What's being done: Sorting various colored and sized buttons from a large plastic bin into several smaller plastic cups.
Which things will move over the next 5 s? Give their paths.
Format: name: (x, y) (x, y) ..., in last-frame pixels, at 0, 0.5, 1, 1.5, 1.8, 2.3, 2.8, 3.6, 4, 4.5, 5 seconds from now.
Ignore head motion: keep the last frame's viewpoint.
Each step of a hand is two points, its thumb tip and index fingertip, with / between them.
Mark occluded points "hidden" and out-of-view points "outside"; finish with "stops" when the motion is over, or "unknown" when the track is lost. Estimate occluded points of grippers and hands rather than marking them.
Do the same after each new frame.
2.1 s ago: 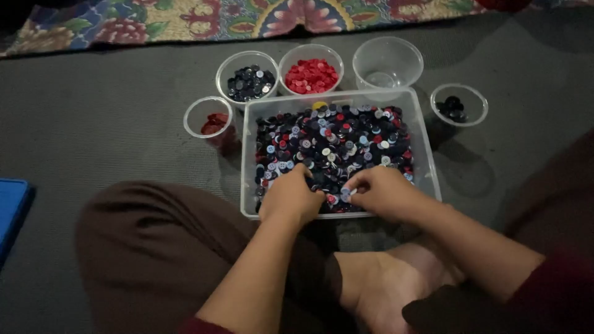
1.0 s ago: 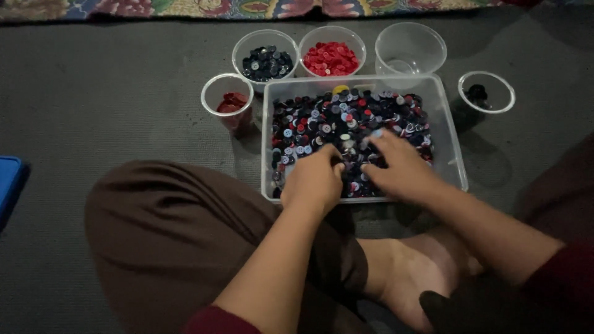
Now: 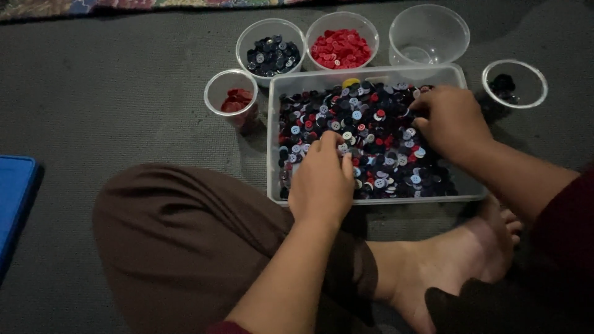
dark navy button: hidden (415, 99) (410, 112) (398, 127) (383, 138) hidden hidden hidden hidden hidden hidden
left hand: (344, 157)/(339, 149) (350, 160)/(339, 146) (414, 127)/(407, 114) (402, 138)/(391, 128) (381, 146)/(371, 140) (287, 25)/(264, 30) (345, 105)/(335, 87) (313, 137)/(307, 134) (314, 128)/(314, 129) (348, 153)/(346, 136) (373, 163)/(365, 147)
right hand: (418, 124)/(414, 109) (426, 105)/(420, 95) (423, 113)/(415, 102) (413, 129)/(401, 121) (415, 139)/(400, 130) (412, 145)/(401, 133) (357, 145)/(352, 118) (426, 149)/(418, 132) (426, 143)/(418, 111) (435, 151)/(430, 106) (416, 156)/(406, 136)

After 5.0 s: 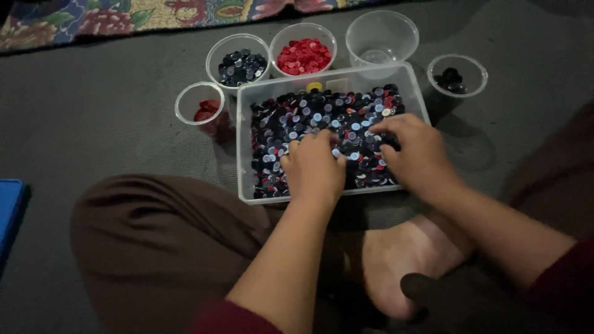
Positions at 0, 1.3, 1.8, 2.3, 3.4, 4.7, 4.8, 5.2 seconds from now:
shiny dark gray button: hidden hidden hidden hidden hidden (332, 130) (326, 129) (313, 142)
left hand: (343, 160)/(335, 146) (351, 155)/(345, 142) (352, 158)/(348, 142) (349, 156)/(344, 147) (350, 179)/(310, 149) (328, 135)/(326, 134) (322, 133)/(318, 133) (309, 146)/(303, 148)
right hand: (383, 151)/(372, 133) (363, 145)/(356, 135) (365, 146)/(358, 135) (359, 152)/(350, 141) (349, 159)/(356, 158) (374, 148)/(372, 139) (375, 148)/(373, 138) (351, 153)/(351, 137)

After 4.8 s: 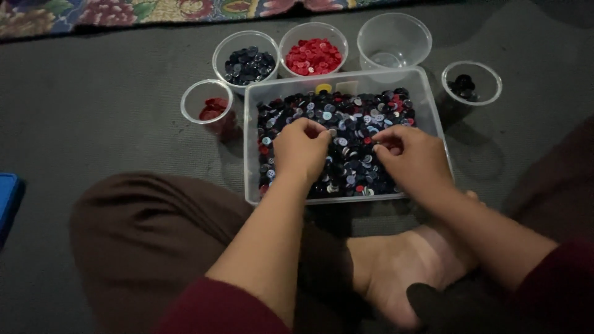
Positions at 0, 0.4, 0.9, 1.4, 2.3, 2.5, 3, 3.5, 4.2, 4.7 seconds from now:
shiny dark gray button: (331, 133) (317, 145) (327, 150) hidden hidden hidden hidden hidden hidden hidden
left hand: (327, 137)/(323, 137) (314, 150)/(308, 151) (322, 153)/(321, 150) (302, 145)/(310, 143) (297, 154)/(304, 146) (324, 169)/(310, 145) (313, 156)/(309, 149) (335, 143)/(335, 137) (306, 150)/(302, 146) (243, 55)/(219, 53)
right hand: (380, 153)/(379, 142) (356, 157)/(356, 141) (362, 145)/(362, 131) (376, 136)/(368, 124) (291, 62)/(301, 56) (342, 137)/(343, 118) (386, 160)/(381, 148) (384, 162)/(381, 147) (353, 154)/(350, 137) (368, 154)/(368, 140)

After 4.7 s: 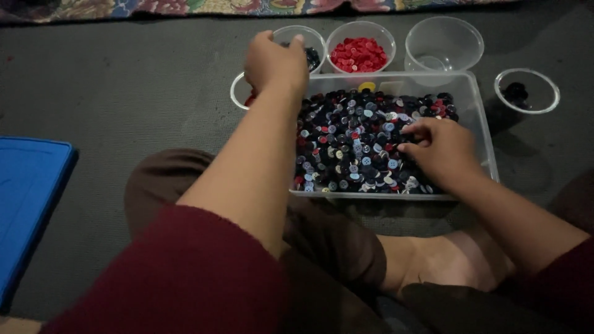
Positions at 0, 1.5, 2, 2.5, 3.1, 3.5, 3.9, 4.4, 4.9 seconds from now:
left hand: (295, 41)/(270, 38) (356, 158)/(340, 139) (357, 160)/(353, 156) (356, 150)/(345, 146) (369, 137)/(367, 136) (347, 140)/(344, 139) (347, 153)/(343, 153) stops
right hand: (407, 151)/(408, 137) (390, 155)/(395, 135) (398, 160)/(398, 150) (411, 159)/(411, 149) (420, 139)/(411, 140) (405, 152)/(402, 144) (386, 156)/(389, 141) (399, 147)/(399, 139) (410, 132)/(404, 128)

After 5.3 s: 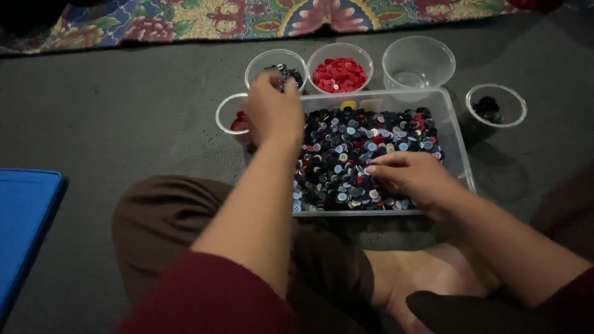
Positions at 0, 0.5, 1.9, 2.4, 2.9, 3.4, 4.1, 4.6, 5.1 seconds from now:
left hand: (291, 86)/(283, 86) (324, 156)/(319, 154) (314, 73)/(309, 73) (306, 73)/(301, 69) (322, 73)/(319, 73) (313, 79)/(299, 66) (347, 186)/(349, 177) (307, 174)/(304, 155) (344, 189)/(338, 172)
right hand: (374, 172)/(374, 165) (347, 132)/(352, 136) (389, 164)/(386, 157) (395, 159)/(390, 155) (397, 164)/(392, 158) (401, 163)/(399, 147) (389, 186)/(381, 174) (414, 180)/(405, 159) (410, 197)/(400, 176)

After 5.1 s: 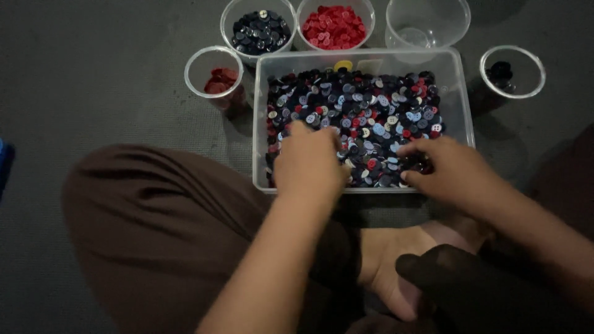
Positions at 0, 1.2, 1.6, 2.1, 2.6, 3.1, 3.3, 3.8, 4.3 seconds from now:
dark navy button: hidden (368, 156) (381, 137) (351, 122) hidden hidden hidden hidden hidden
left hand: (340, 170)/(334, 151) (363, 167)/(356, 158) (379, 147)/(375, 134) (351, 128)/(345, 124) (303, 72)/(290, 59) (356, 169)/(354, 156) (378, 173)/(390, 162) (391, 163)/(396, 166) (397, 161)/(399, 151)
right hand: (411, 180)/(402, 156) (417, 168)/(404, 152) (394, 152)/(389, 138) (403, 143)/(404, 136) (420, 150)/(415, 141) (425, 187)/(416, 180) (432, 187)/(420, 174) (425, 184)/(415, 174) (422, 162)/(412, 157)

